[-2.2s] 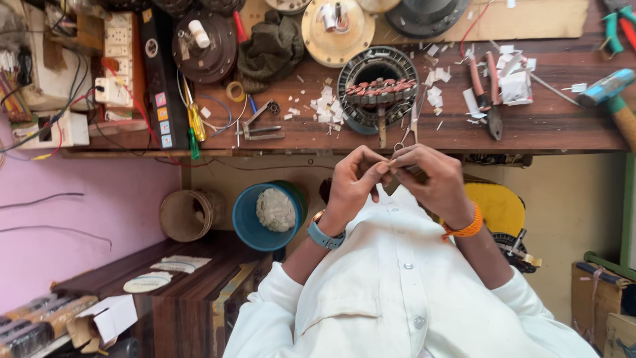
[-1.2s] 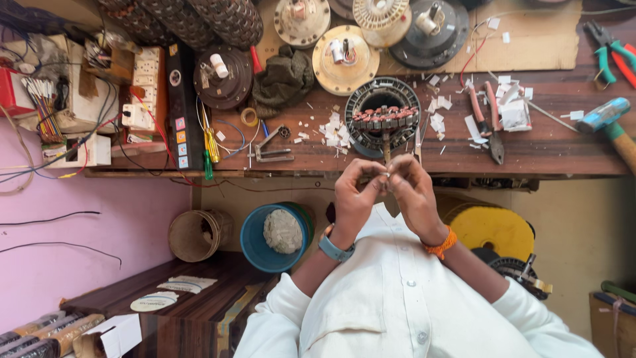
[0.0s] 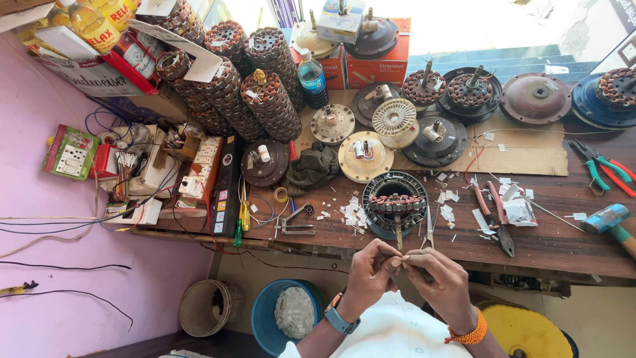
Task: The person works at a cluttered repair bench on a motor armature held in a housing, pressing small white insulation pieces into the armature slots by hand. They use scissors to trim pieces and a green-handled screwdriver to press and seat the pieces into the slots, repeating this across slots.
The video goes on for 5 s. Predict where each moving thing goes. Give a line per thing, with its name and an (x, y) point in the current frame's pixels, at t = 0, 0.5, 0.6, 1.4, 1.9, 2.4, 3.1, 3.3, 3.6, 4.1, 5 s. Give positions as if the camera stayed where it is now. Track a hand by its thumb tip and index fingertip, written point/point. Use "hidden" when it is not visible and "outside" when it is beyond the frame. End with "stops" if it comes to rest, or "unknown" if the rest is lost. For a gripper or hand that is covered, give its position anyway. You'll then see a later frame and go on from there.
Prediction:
small white insulation piece: (402, 259) (403, 261) (402, 261) (403, 259) (397, 269) (425, 257) (411, 199) (409, 198) (407, 201) (409, 202) (410, 207)
left hand: (400, 258)/(398, 258) (399, 261)/(398, 257) (398, 260)/(397, 256) (400, 259)/(398, 253) (396, 274)/(394, 268) (408, 263)/(405, 223) (401, 212)/(394, 159) (398, 212)/(398, 172) (405, 212)/(409, 192) (406, 212)/(411, 192) (407, 214)/(408, 199)
right hand: (405, 266)/(408, 258) (408, 267)/(407, 258) (408, 268)/(404, 257) (406, 263)/(407, 255) (403, 270)/(404, 275) (435, 259)/(432, 259) (414, 196)/(416, 190) (414, 198)/(414, 192) (415, 205)/(412, 199) (415, 205)/(414, 197) (417, 212)/(415, 206)

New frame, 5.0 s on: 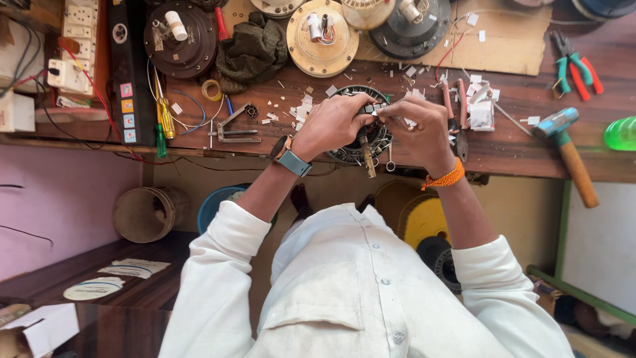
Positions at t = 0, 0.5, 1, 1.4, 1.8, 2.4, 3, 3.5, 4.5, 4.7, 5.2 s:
left hand: (371, 120)/(373, 101) (377, 119)/(376, 103) (378, 121)/(379, 103) (377, 126)/(385, 100) (374, 141)/(381, 101) (375, 128)/(369, 107) (378, 125)/(369, 113) (364, 117)/(376, 99) (319, 145)/(334, 121) (345, 156)/(337, 126) (320, 155)/(327, 141)
right hand: (383, 118)/(383, 111) (392, 124)/(385, 116) (389, 123)/(380, 114) (387, 123)/(379, 116) (376, 130)/(378, 109) (379, 131)/(378, 112) (377, 132)/(379, 115) (408, 139)/(402, 130) (382, 163)/(384, 159) (391, 167)/(393, 165) (392, 175)/(392, 173)

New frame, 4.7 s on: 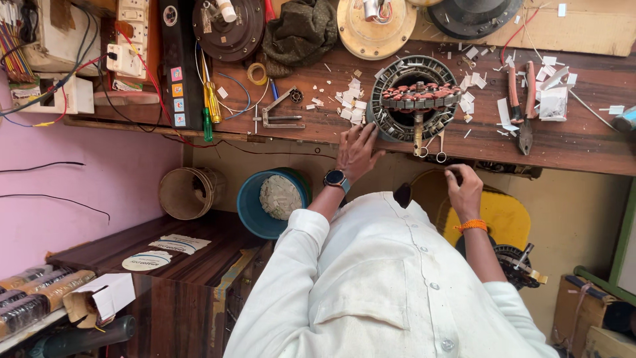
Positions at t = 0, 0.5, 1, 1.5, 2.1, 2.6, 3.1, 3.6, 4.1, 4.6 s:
metal scissors: (440, 137) (440, 137) (440, 137) (440, 137) (440, 137) (450, 128) (460, 141) (469, 162) (408, 172) (409, 169)
small white insulation piece: hidden hidden hidden hidden (338, 118) (345, 121) (340, 134) (380, 131) (391, 138) (390, 137)
left hand: (392, 145)/(386, 113) (365, 144)/(372, 129) (360, 119)/(354, 101) (358, 103)/(351, 88) (342, 108)/(335, 107) (350, 113)/(344, 102) (347, 124)/(351, 122) (372, 131)/(376, 125) (386, 132)/(388, 128) (387, 128)/(388, 127)
right hand: (442, 159)/(444, 156) (441, 167)/(441, 165) (445, 159)/(442, 158) (453, 150)/(447, 148) (428, 145)/(432, 141) (425, 142)/(452, 117) (449, 154)/(454, 138) (433, 192)/(435, 172) (410, 214)/(391, 196) (412, 214)/(399, 202)

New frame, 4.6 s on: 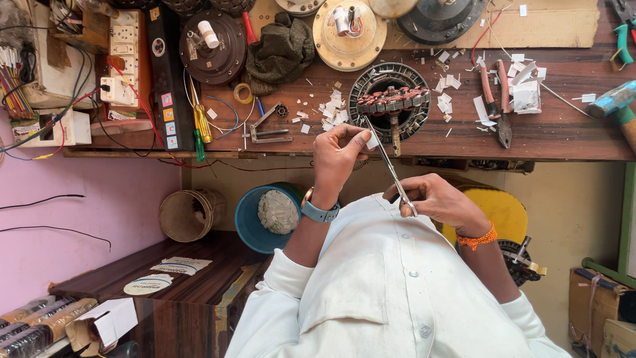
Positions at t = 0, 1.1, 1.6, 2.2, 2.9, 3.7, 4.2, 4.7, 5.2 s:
metal scissors: (392, 170) (430, 143) (421, 154) (408, 159) (395, 176) (404, 168) (398, 182) (436, 175) (427, 138)
small white insulation piece: (372, 141) (383, 176) (388, 177) (386, 156) (374, 142) (368, 126) (375, 135) (365, 135) (373, 156)
left hand: (367, 133)/(369, 132) (387, 179)/(380, 178) (393, 176)/(391, 174) (381, 152)/(385, 146) (369, 137)/(372, 136) (365, 134)/(363, 119) (366, 137)/(369, 131) (360, 133)/(363, 132) (368, 157)/(366, 157)
right hand: (400, 214)/(388, 203) (393, 177)/(392, 163) (390, 179)/(399, 167) (401, 200)/(390, 179) (405, 218)/(390, 205) (405, 215)/(389, 191) (405, 225)/(398, 211) (422, 191)/(414, 188) (422, 148)/(427, 140)

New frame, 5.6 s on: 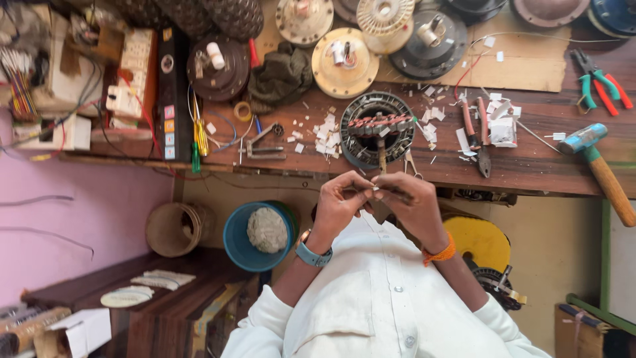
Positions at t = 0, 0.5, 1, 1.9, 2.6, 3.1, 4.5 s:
small white insulation piece: (375, 188) (382, 193) (373, 175) (383, 167) (379, 182) (375, 181) (372, 205)
left hand: (370, 189)/(370, 191) (377, 194)/(378, 192) (372, 176)/(371, 178) (381, 172)/(381, 167) (375, 182)/(374, 183) (375, 181)/(372, 184) (368, 206)/(367, 202)
right hand: (378, 196)/(378, 182) (386, 205)/(390, 196) (382, 183)/(383, 173) (382, 171)/(381, 156) (380, 190)/(385, 184) (382, 188)/(383, 179) (377, 205)/(377, 209)

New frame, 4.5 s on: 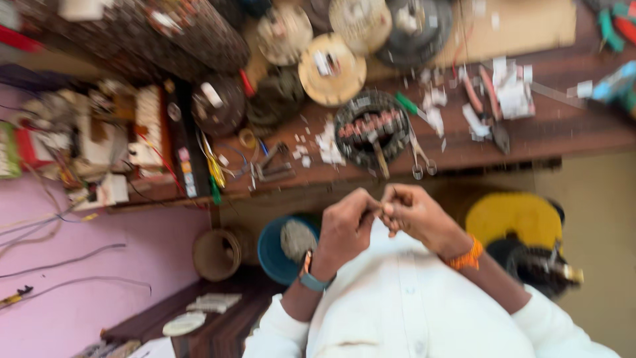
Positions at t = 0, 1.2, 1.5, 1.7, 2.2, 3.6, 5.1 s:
copper-wound motor armature with shaft: (372, 129) (373, 130) (374, 127) (375, 126) (376, 129) (383, 133) (388, 154)
small white insulation piece: (381, 208) (390, 126) (388, 118) (388, 114) (383, 116) (390, 125) hidden
left hand: (375, 210)/(373, 207) (383, 134)/(375, 90) (385, 132)/(376, 79) (383, 127)/(387, 98) (384, 130)/(386, 104) (394, 136)/(393, 116) (406, 160)/(389, 141)
right hand: (387, 207)/(388, 210) (392, 119)/(393, 116) (392, 116)/(386, 110) (392, 114)/(385, 109) (393, 118)/(387, 110) (410, 136)/(391, 125) (396, 164)/(397, 140)

